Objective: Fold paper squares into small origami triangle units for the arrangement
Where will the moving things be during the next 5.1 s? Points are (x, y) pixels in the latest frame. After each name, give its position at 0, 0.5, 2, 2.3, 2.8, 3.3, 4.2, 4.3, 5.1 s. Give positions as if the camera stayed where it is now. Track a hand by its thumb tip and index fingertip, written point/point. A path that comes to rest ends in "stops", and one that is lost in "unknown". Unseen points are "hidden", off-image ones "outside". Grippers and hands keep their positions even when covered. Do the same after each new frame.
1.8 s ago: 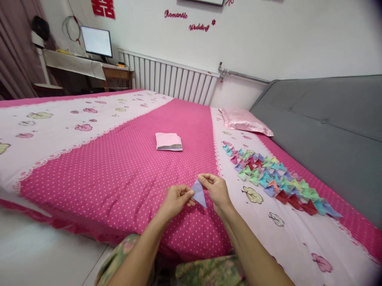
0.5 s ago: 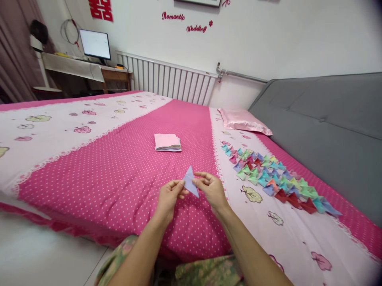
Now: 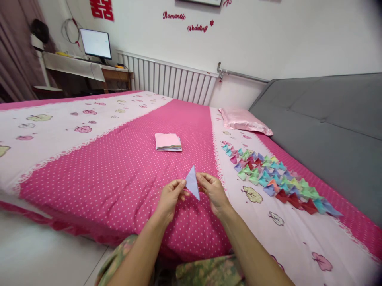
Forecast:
lavender origami paper: (192, 183) (194, 184) (201, 184) (192, 186) (187, 181) (186, 183) (197, 185) (198, 185) (201, 184)
left hand: (187, 181)/(189, 184) (188, 182)/(190, 186) (197, 192)/(189, 185) (194, 188)/(195, 183) (182, 184)/(187, 179) (194, 188)/(195, 181) (200, 192)/(196, 197) stops
right hand: (198, 175)/(193, 175) (199, 174)/(195, 176) (202, 180)/(198, 174) (196, 186)/(188, 178) (195, 190)/(184, 175) (193, 184)/(187, 170) (199, 175)/(197, 176) (201, 174)/(198, 177) (205, 172)/(204, 181)

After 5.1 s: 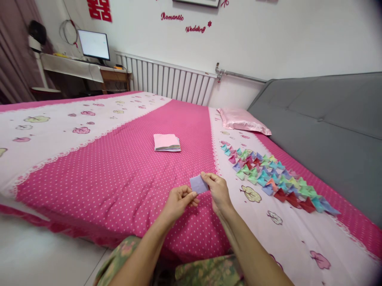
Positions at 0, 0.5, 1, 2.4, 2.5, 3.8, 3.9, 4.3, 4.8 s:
lavender origami paper: (199, 184) (189, 177) (188, 180) (192, 193) (191, 193) (187, 189) (187, 189) stops
left hand: (199, 193)/(195, 198) (191, 186)/(190, 191) (189, 184)/(185, 175) (194, 189)/(194, 195) (193, 188)/(193, 194) (186, 184)/(189, 190) (186, 183)/(191, 189) (193, 188)/(196, 187) (189, 182)/(194, 187)
right hand: (203, 172)/(203, 181) (195, 178)/(192, 176) (193, 181)/(190, 179) (191, 182)/(189, 184) (191, 182)/(189, 183) (190, 189)/(186, 187) (189, 188)/(187, 186) (193, 182)/(190, 184) (193, 181)/(190, 184)

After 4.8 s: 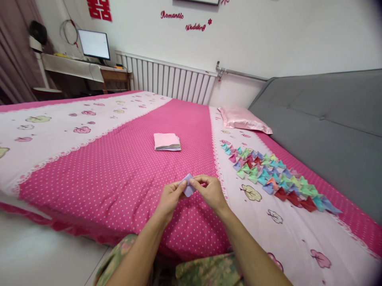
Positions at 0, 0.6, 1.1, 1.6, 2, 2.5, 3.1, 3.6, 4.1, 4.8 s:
left hand: (188, 181)/(194, 186) (186, 180)/(193, 183) (184, 181)/(186, 185) (185, 181)/(188, 189) (192, 187)/(191, 189) (195, 192)/(195, 188) (193, 190)/(193, 187) (190, 186)/(188, 184) (190, 185)/(189, 185) (191, 186)/(193, 187)

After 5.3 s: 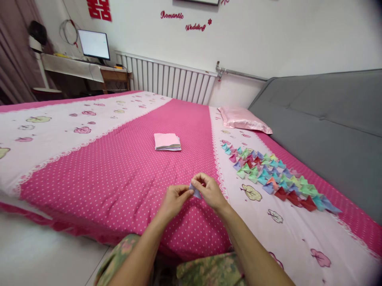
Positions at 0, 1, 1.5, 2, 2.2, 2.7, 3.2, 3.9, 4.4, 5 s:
lavender origami paper: (195, 191) (189, 183) (191, 184) (193, 187) (194, 186) (190, 187) (182, 183) (191, 188) (195, 187) (191, 187)
left hand: (194, 191)/(195, 197) (186, 181)/(190, 184) (187, 182)/(191, 183) (190, 183)/(195, 188) (193, 186)/(199, 184) (194, 189)/(197, 181) (190, 186)/(190, 176) (197, 191)/(192, 192) (198, 193)/(194, 197) (198, 191)/(197, 194)
right hand: (192, 181)/(192, 184) (193, 179)/(191, 178) (193, 180)/(189, 176) (192, 185)/(189, 179) (194, 185)/(189, 182) (195, 186)/(185, 180) (194, 188)/(183, 175) (192, 182)/(192, 183) (195, 178)/(195, 182) (193, 181)/(197, 188)

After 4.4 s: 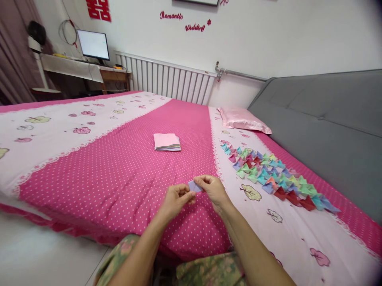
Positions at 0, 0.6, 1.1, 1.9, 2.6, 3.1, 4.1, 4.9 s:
lavender origami paper: (195, 187) (191, 187) (190, 186) (188, 182) (187, 182) stops
left hand: (198, 193)/(194, 197) (197, 191)/(197, 194) (196, 190)/(195, 194) (193, 188)/(194, 189) (188, 184)/(188, 180) (185, 182)/(186, 180) (186, 186)/(186, 179) (189, 187)/(191, 181)
right hand: (195, 178)/(194, 182) (193, 181)/(197, 188) (192, 180)/(195, 188) (192, 183)/(193, 182) (191, 183)/(189, 184) (188, 189)/(189, 189) (188, 187)/(186, 180) (190, 188)/(190, 185)

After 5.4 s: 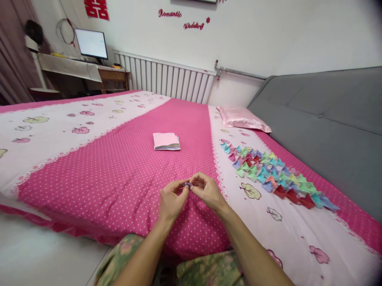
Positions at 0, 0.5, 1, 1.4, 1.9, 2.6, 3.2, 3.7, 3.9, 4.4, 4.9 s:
lavender origami paper: (187, 184) (188, 185) (189, 185) (188, 184) (190, 187) (190, 189) (190, 191) (189, 191) (189, 192) (186, 189) (186, 184)

